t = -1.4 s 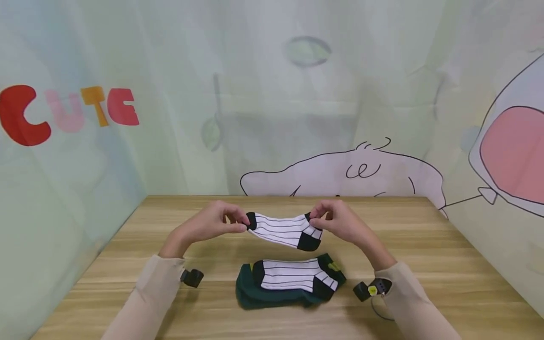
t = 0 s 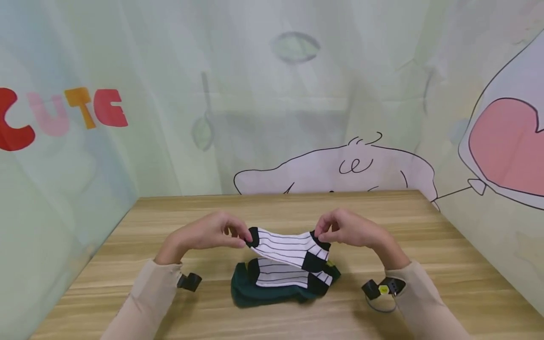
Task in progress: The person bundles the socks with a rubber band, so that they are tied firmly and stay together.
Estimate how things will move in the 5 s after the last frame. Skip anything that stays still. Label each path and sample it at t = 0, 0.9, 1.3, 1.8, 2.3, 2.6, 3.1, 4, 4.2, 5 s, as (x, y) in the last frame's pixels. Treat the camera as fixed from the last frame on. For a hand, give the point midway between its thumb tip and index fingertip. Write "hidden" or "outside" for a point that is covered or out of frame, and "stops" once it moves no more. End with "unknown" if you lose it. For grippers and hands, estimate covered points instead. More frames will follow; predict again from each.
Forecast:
white striped sock with black toe and heel: (287, 248) (291, 263) (291, 266) (290, 267) (290, 269) stops
left hand: (239, 243) (242, 259) (243, 263) (242, 266) (243, 269) stops
right hand: (308, 237) (314, 252) (315, 257) (315, 257) (314, 258) (314, 258) (314, 257) (315, 263) stops

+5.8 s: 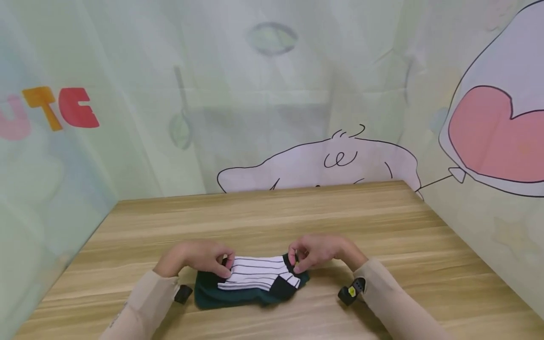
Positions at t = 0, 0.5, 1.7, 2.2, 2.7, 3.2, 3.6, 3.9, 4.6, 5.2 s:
white striped sock with black toe and heel: (258, 272) (253, 273) (248, 275) (247, 277) stops
left hand: (220, 270) (229, 267) (248, 264) (257, 261) (261, 261) stops
right hand: (286, 266) (279, 268) (285, 263) (294, 258) (306, 260) (319, 266) (328, 273) (337, 277) (344, 278) (344, 278)

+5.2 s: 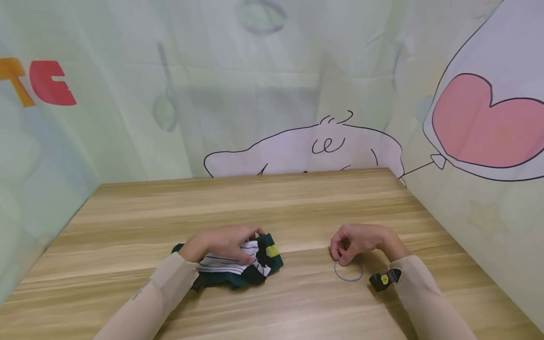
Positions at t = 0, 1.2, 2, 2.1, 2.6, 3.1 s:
blue rubber band: (348, 270) (343, 267) (336, 260) (333, 258) (325, 242) (320, 233)
left hand: (250, 246) (250, 246) (252, 255) (252, 254) (257, 239) (256, 228)
right hand: (328, 261) (323, 256) (319, 247) (318, 246) (311, 232) (303, 222)

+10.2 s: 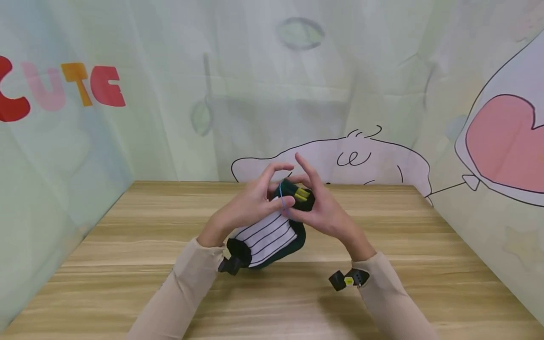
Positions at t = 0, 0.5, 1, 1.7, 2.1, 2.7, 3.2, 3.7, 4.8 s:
white striped sock with black toe and heel: (269, 234) (276, 226) (282, 216) (290, 216) (288, 216) (286, 222) (280, 216) (272, 211) (256, 203)
stack of green and striped socks: (273, 237) (280, 228) (284, 220) (292, 219) (291, 220) (289, 225) (283, 218) (275, 214) (260, 206)
blue rubber band: (281, 198) (280, 198) (284, 194) (293, 200) (295, 198) (294, 203) (290, 199) (289, 195) (287, 195)
left hand: (284, 183) (279, 181) (277, 179) (283, 194) (285, 199) (287, 190) (282, 176) (273, 170) (253, 159)
right hand: (281, 184) (287, 177) (295, 172) (297, 175) (295, 177) (293, 177) (293, 175) (292, 178) (303, 207)

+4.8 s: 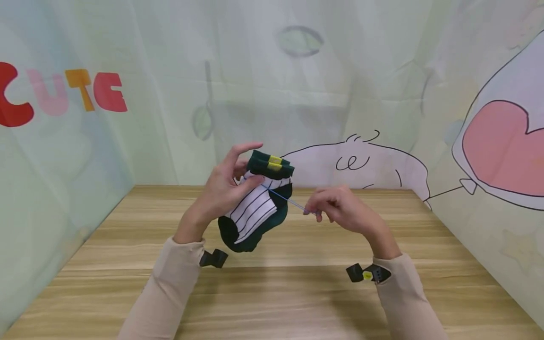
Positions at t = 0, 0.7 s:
blue rubber band: (286, 198) (293, 209)
right hand: (301, 210) (308, 236)

